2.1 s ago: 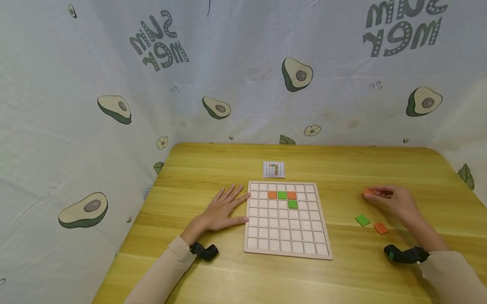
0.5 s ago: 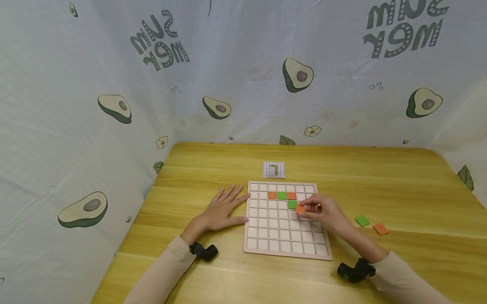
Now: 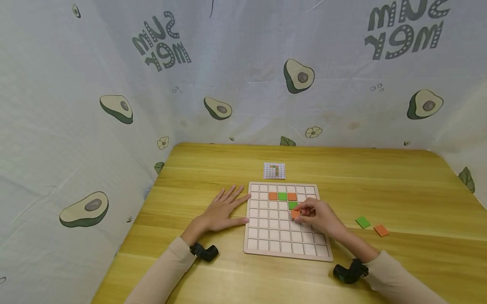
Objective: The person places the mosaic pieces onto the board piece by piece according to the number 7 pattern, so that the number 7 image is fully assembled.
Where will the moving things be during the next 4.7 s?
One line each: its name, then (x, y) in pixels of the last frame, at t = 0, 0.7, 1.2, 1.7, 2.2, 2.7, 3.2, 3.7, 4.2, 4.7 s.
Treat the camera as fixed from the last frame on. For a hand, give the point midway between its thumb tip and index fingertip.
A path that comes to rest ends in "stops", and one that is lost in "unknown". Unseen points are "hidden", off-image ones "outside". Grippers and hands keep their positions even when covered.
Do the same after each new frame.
right hand: (304, 217) (303, 217) (310, 212) (336, 207) (364, 211) (376, 218) (377, 223) (375, 222) (375, 224) (370, 219)

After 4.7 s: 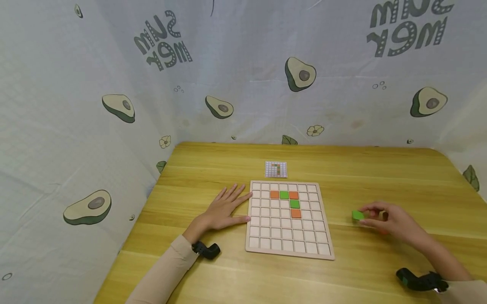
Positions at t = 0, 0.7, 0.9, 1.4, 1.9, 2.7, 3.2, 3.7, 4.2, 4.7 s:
green square mosaic tile: (358, 216) (336, 214) (330, 215) (318, 216) (306, 219) (297, 223) stops
right hand: (372, 218) (350, 217) (344, 219) (330, 219) (317, 223) (309, 226) (308, 226) (325, 219) (360, 220) (385, 218)

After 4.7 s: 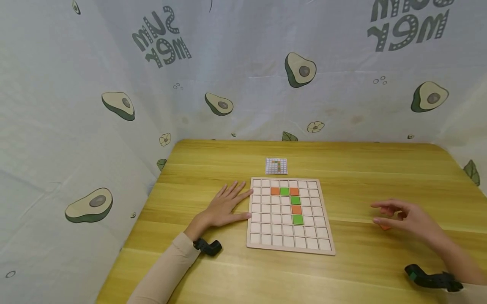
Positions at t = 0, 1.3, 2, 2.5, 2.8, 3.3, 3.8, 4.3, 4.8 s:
orange square mosaic tile: (385, 226) (383, 224) (382, 220) (370, 210) (357, 208) (343, 209) (325, 212) (311, 220) (302, 227)
right hand: (386, 214) (395, 226) (393, 222) (381, 213) (368, 211) (352, 212) (335, 217) (321, 224) (312, 230)

